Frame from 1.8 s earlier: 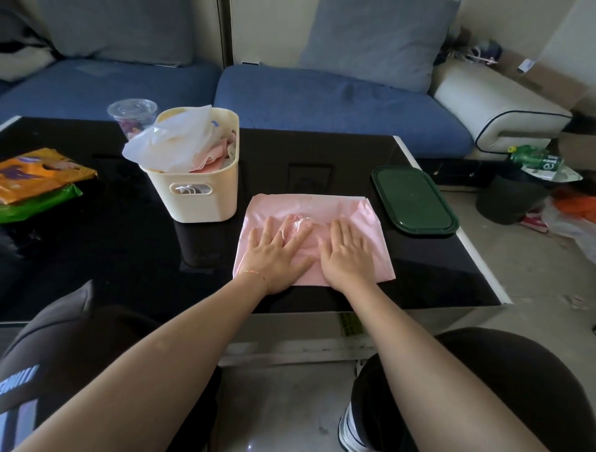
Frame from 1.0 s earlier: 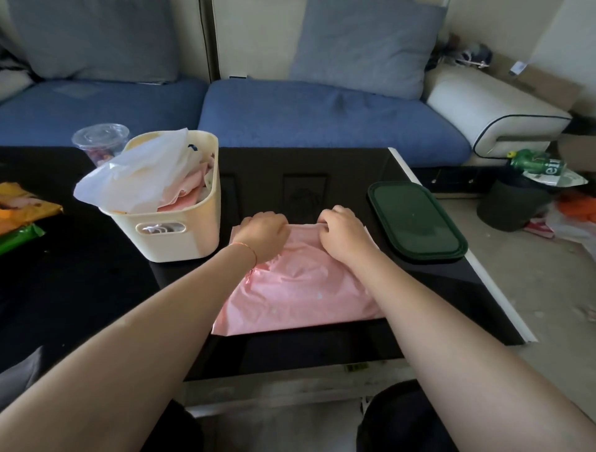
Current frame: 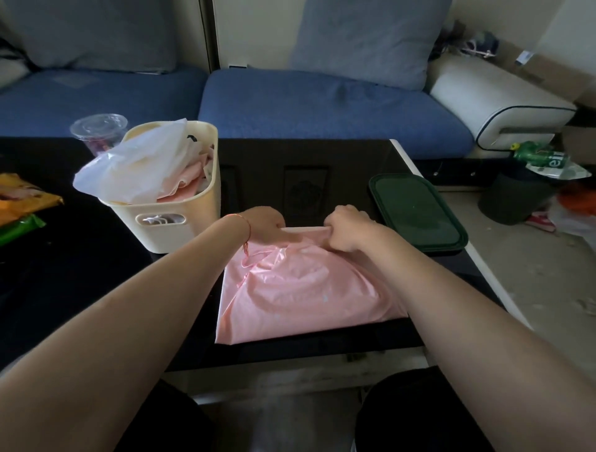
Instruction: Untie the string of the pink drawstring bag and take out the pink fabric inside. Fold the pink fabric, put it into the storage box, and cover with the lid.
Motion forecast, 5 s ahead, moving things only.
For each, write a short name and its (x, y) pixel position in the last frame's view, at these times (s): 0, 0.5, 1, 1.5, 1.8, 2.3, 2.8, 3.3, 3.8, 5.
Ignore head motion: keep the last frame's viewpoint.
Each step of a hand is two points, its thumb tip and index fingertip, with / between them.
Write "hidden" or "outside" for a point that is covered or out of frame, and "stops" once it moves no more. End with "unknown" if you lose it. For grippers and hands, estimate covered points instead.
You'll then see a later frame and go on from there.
pink fabric bag: (305, 284) (308, 267) (306, 274) (315, 282) (309, 282) (293, 133) (261, 47) (238, 135) (212, 127) (210, 85)
cream storage box: (168, 208) (168, 208) (168, 208) (168, 208) (168, 208) (177, 203) (222, 204) (237, 217) stops
left hand: (303, 236)/(278, 244) (304, 243)/(295, 226) (299, 222)/(294, 221) (305, 274)/(289, 243) (303, 271)/(283, 258) (182, 137)/(146, 123) (247, 186)/(228, 186) (215, 127)/(228, 144) (227, 132)/(227, 137) (221, 108)/(231, 129)
right hand: (326, 242)/(329, 243) (318, 238)/(323, 235) (329, 251)/(329, 240) (318, 277)/(304, 237) (316, 276)/(306, 251) (295, 140)/(311, 128) (263, 92)/(273, 85) (272, 133)/(274, 114) (256, 117)/(262, 117) (263, 146)/(248, 148)

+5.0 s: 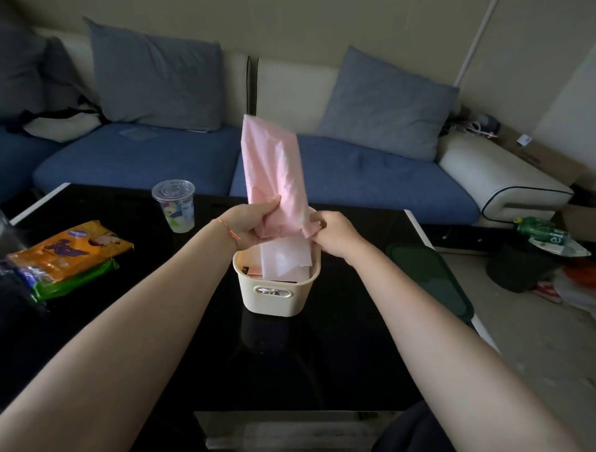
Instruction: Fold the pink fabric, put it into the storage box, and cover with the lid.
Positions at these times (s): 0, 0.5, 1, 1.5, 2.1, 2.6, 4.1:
pink fabric bag: (277, 182) (283, 215) (272, 225) (282, 255) (287, 251) (283, 232) (301, 234)
dark green lid: (430, 281) (430, 281) (430, 281) (430, 281) (430, 281) (430, 281) (365, 201)
left hand: (282, 198)/(284, 210) (270, 233)/(270, 228) (299, 228)/(294, 204) (298, 229)/(294, 220) (295, 242)/(295, 223) (316, 222)/(315, 215) (303, 214)/(307, 199)
right hand: (311, 228)/(300, 230) (293, 241)/(300, 242) (306, 256)/(303, 258) (287, 210)/(290, 226) (280, 267)/(293, 236) (367, 245)/(367, 236) (382, 217)/(375, 224)

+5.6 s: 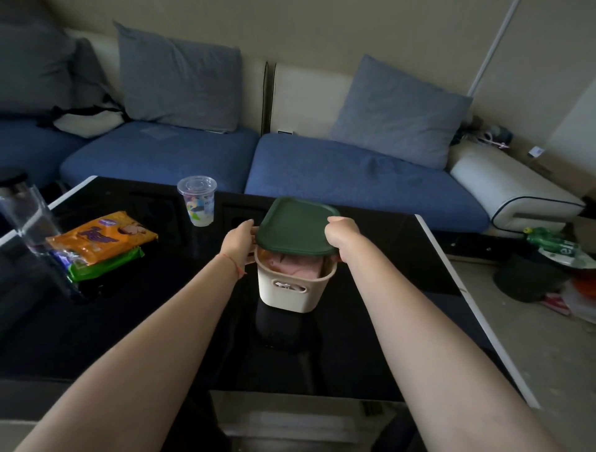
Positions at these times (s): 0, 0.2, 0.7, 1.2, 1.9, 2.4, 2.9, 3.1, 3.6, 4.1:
cream storage box: (294, 276) (294, 276) (294, 276) (294, 276) (297, 288) (315, 283) (315, 281) (308, 281) stops
dark green lid: (297, 226) (300, 230) (300, 238) (303, 241) (303, 240) (314, 245) stops
left hand: (256, 229)/(267, 234) (264, 234)/(275, 232) (261, 237)/(261, 219) (295, 241)/(272, 224) (309, 236)/(286, 223) (336, 248)/(318, 219) (334, 243)/(319, 224) (315, 240)/(299, 218) (314, 243)/(300, 219) (302, 220)/(291, 200)
right hand: (334, 233)/(329, 217) (333, 237)/(328, 220) (337, 246)/(325, 221) (339, 255)/(332, 227) (329, 246)/(332, 253) (341, 226)/(339, 210) (342, 230)/(350, 217) (348, 237)/(356, 234) (332, 238)/(344, 218) (365, 213)/(360, 206)

